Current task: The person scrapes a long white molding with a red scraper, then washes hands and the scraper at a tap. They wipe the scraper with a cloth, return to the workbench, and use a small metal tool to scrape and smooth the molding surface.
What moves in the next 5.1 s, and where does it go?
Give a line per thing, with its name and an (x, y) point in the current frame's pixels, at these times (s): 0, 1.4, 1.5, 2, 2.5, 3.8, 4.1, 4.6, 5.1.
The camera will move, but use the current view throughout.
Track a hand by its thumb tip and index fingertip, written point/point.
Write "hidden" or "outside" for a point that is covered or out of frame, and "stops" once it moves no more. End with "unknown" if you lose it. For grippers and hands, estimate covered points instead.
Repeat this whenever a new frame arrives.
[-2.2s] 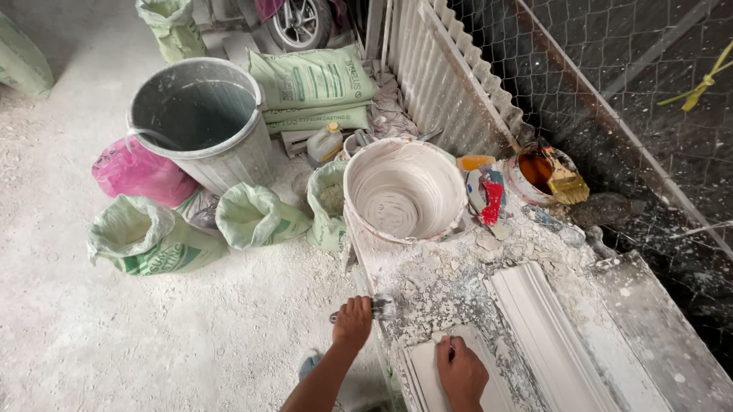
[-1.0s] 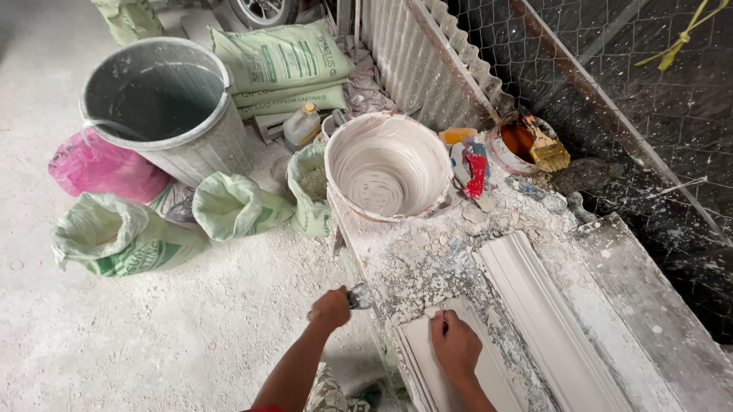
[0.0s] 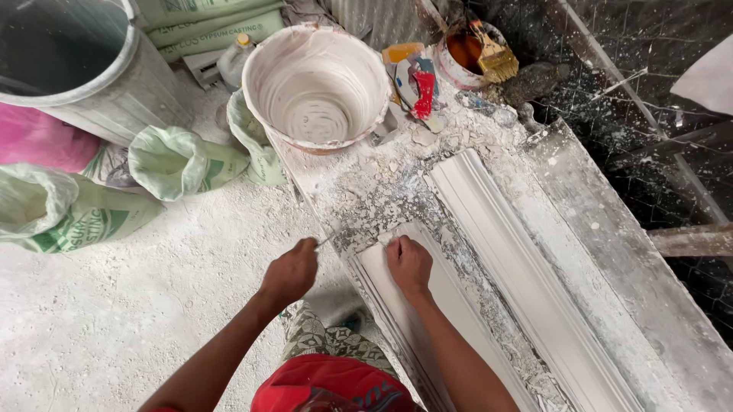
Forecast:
metal putty knife with dark handle: (321, 243) (383, 244) (384, 244) (384, 249) (392, 249) stops
left hand: (314, 256)/(313, 251) (361, 261)/(369, 249) (363, 257)/(371, 247) (359, 261)/(363, 254) (373, 260)/(374, 257) (369, 266)/(371, 259) (369, 271)/(373, 265) (364, 265)/(372, 257) (375, 272)/(379, 261)
right hand: (395, 241)/(398, 252) (396, 251)/(400, 253) (397, 252)/(402, 254) (400, 252)/(404, 256) (402, 255)/(404, 256) (404, 252)/(417, 240) (404, 254)/(413, 244) (407, 251)/(412, 248) (405, 255)/(409, 255)

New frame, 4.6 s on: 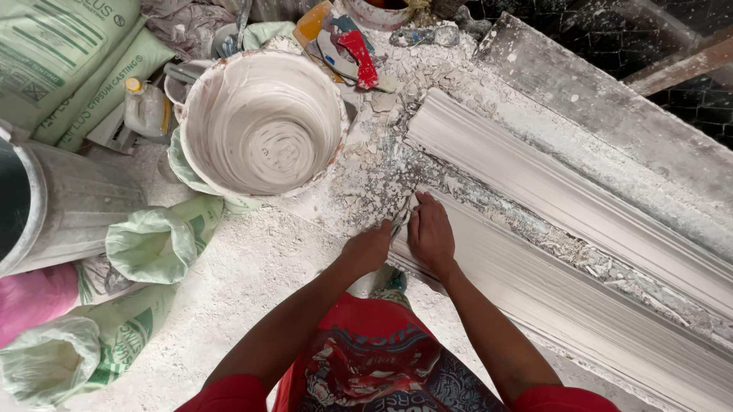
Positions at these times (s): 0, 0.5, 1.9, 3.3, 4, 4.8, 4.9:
metal putty knife with dark handle: (396, 220) (400, 218) (395, 237) (399, 228) (397, 231) (400, 232) (403, 230)
right hand: (414, 212)/(416, 206) (415, 217)/(418, 214) (415, 235)/(422, 233) (414, 220)/(416, 220) (413, 227)/(417, 230) (412, 233)/(418, 239) (413, 233)/(418, 237)

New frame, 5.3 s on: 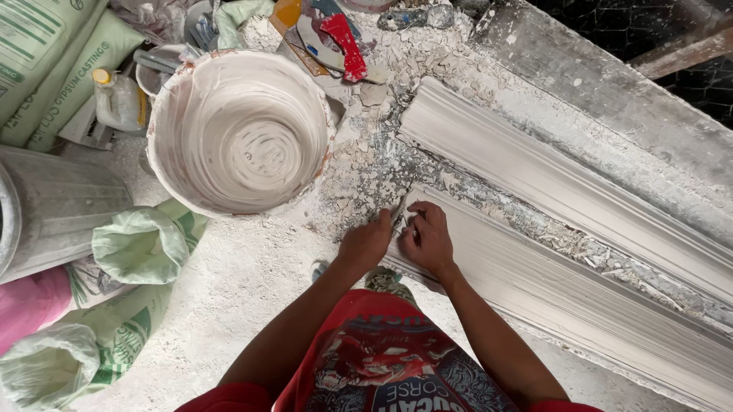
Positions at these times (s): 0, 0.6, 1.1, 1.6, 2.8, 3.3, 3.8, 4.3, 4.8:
metal putty knife with dark handle: (395, 214) (395, 215) (398, 205) (393, 206) hidden (392, 228) (399, 216) (405, 203) (405, 213)
left hand: (381, 233)/(381, 221) (385, 237)/(384, 228) (386, 218)/(385, 210) (384, 229)/(382, 217) (397, 201)/(392, 188) (381, 246)/(376, 238) (392, 237)/(389, 224) (405, 228)/(399, 203) (408, 230)/(403, 218)
right hand: (408, 229)/(416, 234) (403, 238)/(411, 236) (407, 228)/(412, 223) (402, 233)/(415, 215) (407, 229)/(421, 210) stops

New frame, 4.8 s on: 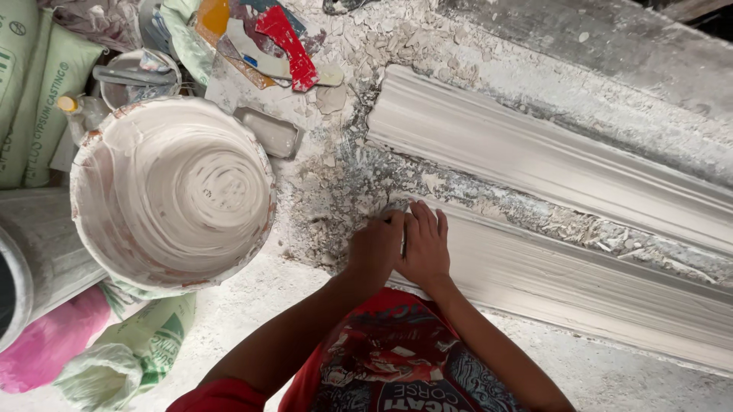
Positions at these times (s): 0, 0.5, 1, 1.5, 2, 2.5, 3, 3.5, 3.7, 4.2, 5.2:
metal putty knife with dark handle: (388, 214) (388, 199) (386, 220) (386, 212) (388, 205) (382, 171) (444, 228) (499, 234) (468, 224) (489, 229) (480, 226)
left hand: (393, 232)/(386, 219) (382, 225)/(379, 202) (376, 239)/(375, 236) (373, 231)/(369, 228) (377, 225)/(376, 221) (379, 189)/(375, 180) (435, 237)/(428, 224) (481, 238)/(477, 227) (444, 225)/(441, 219) (466, 230)/(461, 224) (459, 228)/(452, 213)
right hand: (392, 241)/(406, 214) (398, 238)/(407, 215) (399, 233)/(409, 211) (398, 223)/(409, 202) (397, 230)/(408, 207) (394, 224)/(404, 201) (460, 253)/(450, 224) (516, 248)/(503, 226) (479, 234)/(467, 215) (502, 238)/(487, 219) (491, 238)/(478, 218)

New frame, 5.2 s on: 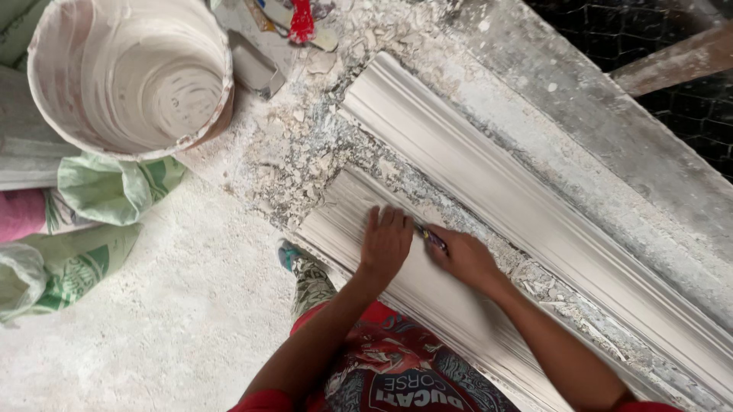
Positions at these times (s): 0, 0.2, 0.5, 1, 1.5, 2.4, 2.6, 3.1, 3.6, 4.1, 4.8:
metal putty knife with dark handle: (423, 231) (427, 227) (412, 206) (399, 212) (441, 242) (476, 265) (507, 293) (618, 373) (670, 411) outside outside
left hand: (404, 229)/(402, 214) (414, 243)/(404, 217) (406, 226)/(401, 226) (377, 192)/(390, 195) (429, 226)/(435, 227) (460, 240)/(479, 254) (491, 279)/(508, 284) (608, 362)/(611, 356) (660, 396)/(662, 394) outside outside
right hand: (428, 244)/(423, 224) (423, 255)/(433, 222) (414, 290)/(423, 257) (476, 333)/(530, 353) (474, 335)/(529, 356) (515, 378)/(569, 401) (515, 376)/(576, 393) outside/(572, 407) outside outside outside

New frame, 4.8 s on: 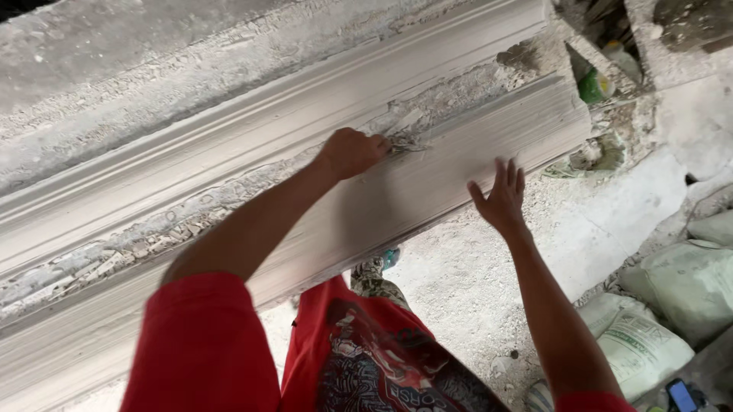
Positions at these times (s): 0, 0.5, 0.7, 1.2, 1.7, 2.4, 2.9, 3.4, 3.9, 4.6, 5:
metal putty knife with dark handle: (397, 144) (447, 127) (503, 105) (528, 98) (532, 88) (591, 95) (605, 147) (596, 147) (585, 145) (591, 137) (597, 133)
left hand: (370, 155)/(378, 147) (424, 133)/(425, 127) (484, 106)/(482, 104) (508, 100)/(507, 98) (513, 84)/(511, 84) (595, 105)/(582, 99) (501, 115)/(492, 114) (494, 114)/(484, 106) (501, 116)/(491, 104) stops
right hand: (463, 179)/(497, 149) (458, 183)/(495, 155) (493, 181)/(497, 173) (531, 165)/(552, 141) (542, 154)/(547, 134) (611, 125)/(583, 119) (612, 162)/(598, 144) (603, 154)/(592, 147) (594, 152)/(582, 146) (597, 146)/(586, 140) (602, 141)/(590, 134)

